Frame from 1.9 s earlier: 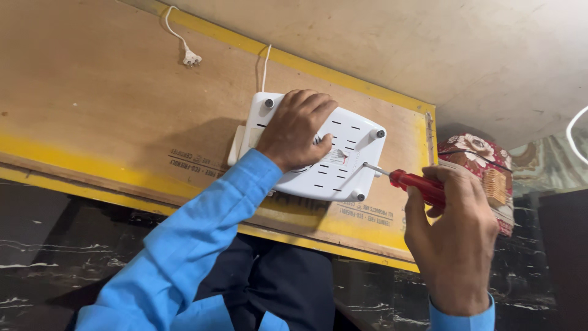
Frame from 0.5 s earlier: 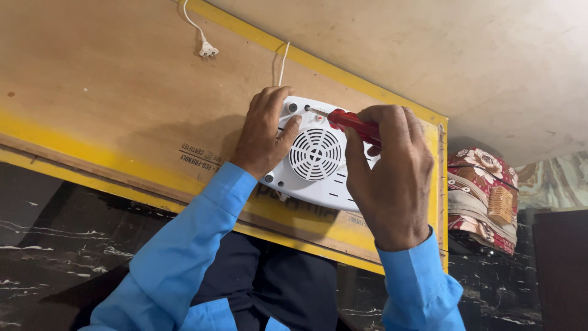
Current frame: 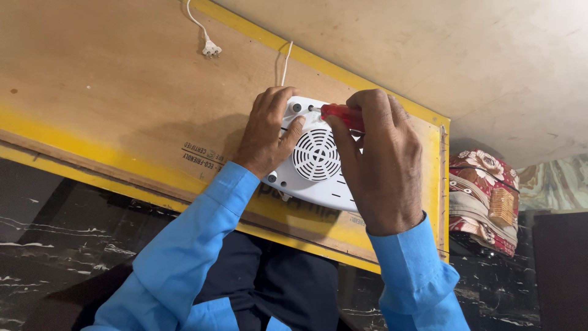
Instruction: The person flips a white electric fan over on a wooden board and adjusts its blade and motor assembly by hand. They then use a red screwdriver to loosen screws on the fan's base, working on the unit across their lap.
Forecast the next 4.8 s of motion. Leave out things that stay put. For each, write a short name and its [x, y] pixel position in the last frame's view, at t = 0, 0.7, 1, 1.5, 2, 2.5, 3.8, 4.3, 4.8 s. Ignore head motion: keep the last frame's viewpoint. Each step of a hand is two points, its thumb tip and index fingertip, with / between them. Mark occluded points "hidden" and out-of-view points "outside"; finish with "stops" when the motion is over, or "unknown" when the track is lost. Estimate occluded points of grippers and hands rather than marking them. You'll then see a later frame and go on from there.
red-handled screwdriver: [338, 114] [333, 112] [327, 113] [326, 110] [330, 111] [322, 110] [330, 107] stops
left hand: [301, 119]/[294, 91] [301, 119]/[295, 91] [301, 118]/[295, 90] [301, 116]/[295, 91] [302, 118]/[295, 91] [300, 119]/[295, 91] [296, 119]/[291, 83] [328, 120]/[329, 93] [326, 124]/[329, 96]
right hand: [330, 118]/[353, 106] [324, 111]/[341, 109] [325, 118]/[336, 106] [324, 111]/[339, 106] [331, 120]/[338, 104] [334, 117]/[327, 109] [327, 108]/[336, 99] [339, 118]/[336, 97] [323, 107]/[341, 100]

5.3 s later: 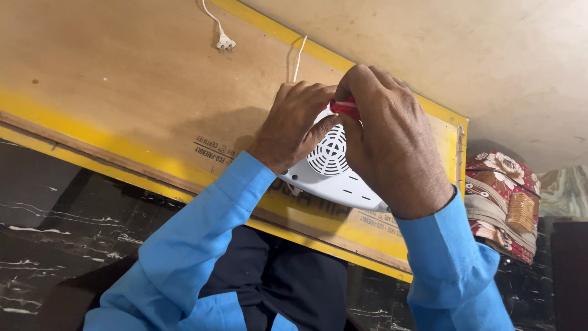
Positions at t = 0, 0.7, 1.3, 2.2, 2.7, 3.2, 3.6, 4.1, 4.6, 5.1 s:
red-handled screwdriver: [343, 108] [338, 102] [343, 105] [346, 105] [349, 111] [345, 107] [347, 106] [361, 113] [368, 208] [335, 208]
left hand: [340, 123]/[345, 92] [332, 127]/[317, 74] [331, 125]/[314, 84] [332, 129]/[314, 87] stops
right hand: [347, 115]/[348, 97] [333, 105]/[352, 103] [349, 108]/[346, 105] [342, 110]/[365, 108] [359, 116]/[342, 103] [348, 114]/[351, 93] [340, 111]/[356, 92] [358, 122]/[382, 104] [379, 215]/[410, 203] [333, 219]/[360, 208]

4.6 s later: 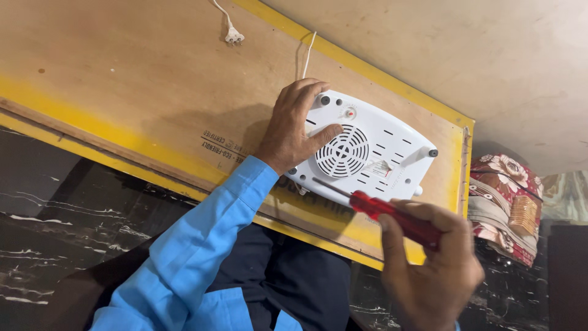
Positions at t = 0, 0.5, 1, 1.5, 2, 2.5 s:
red-handled screwdriver: [375, 208] [342, 207] [320, 204] stops
right hand: [386, 215]/[417, 204] [340, 218]/[367, 207] [313, 218]/[332, 202] [308, 218]/[331, 205] [313, 223]/[326, 209] [307, 228]/[330, 210]

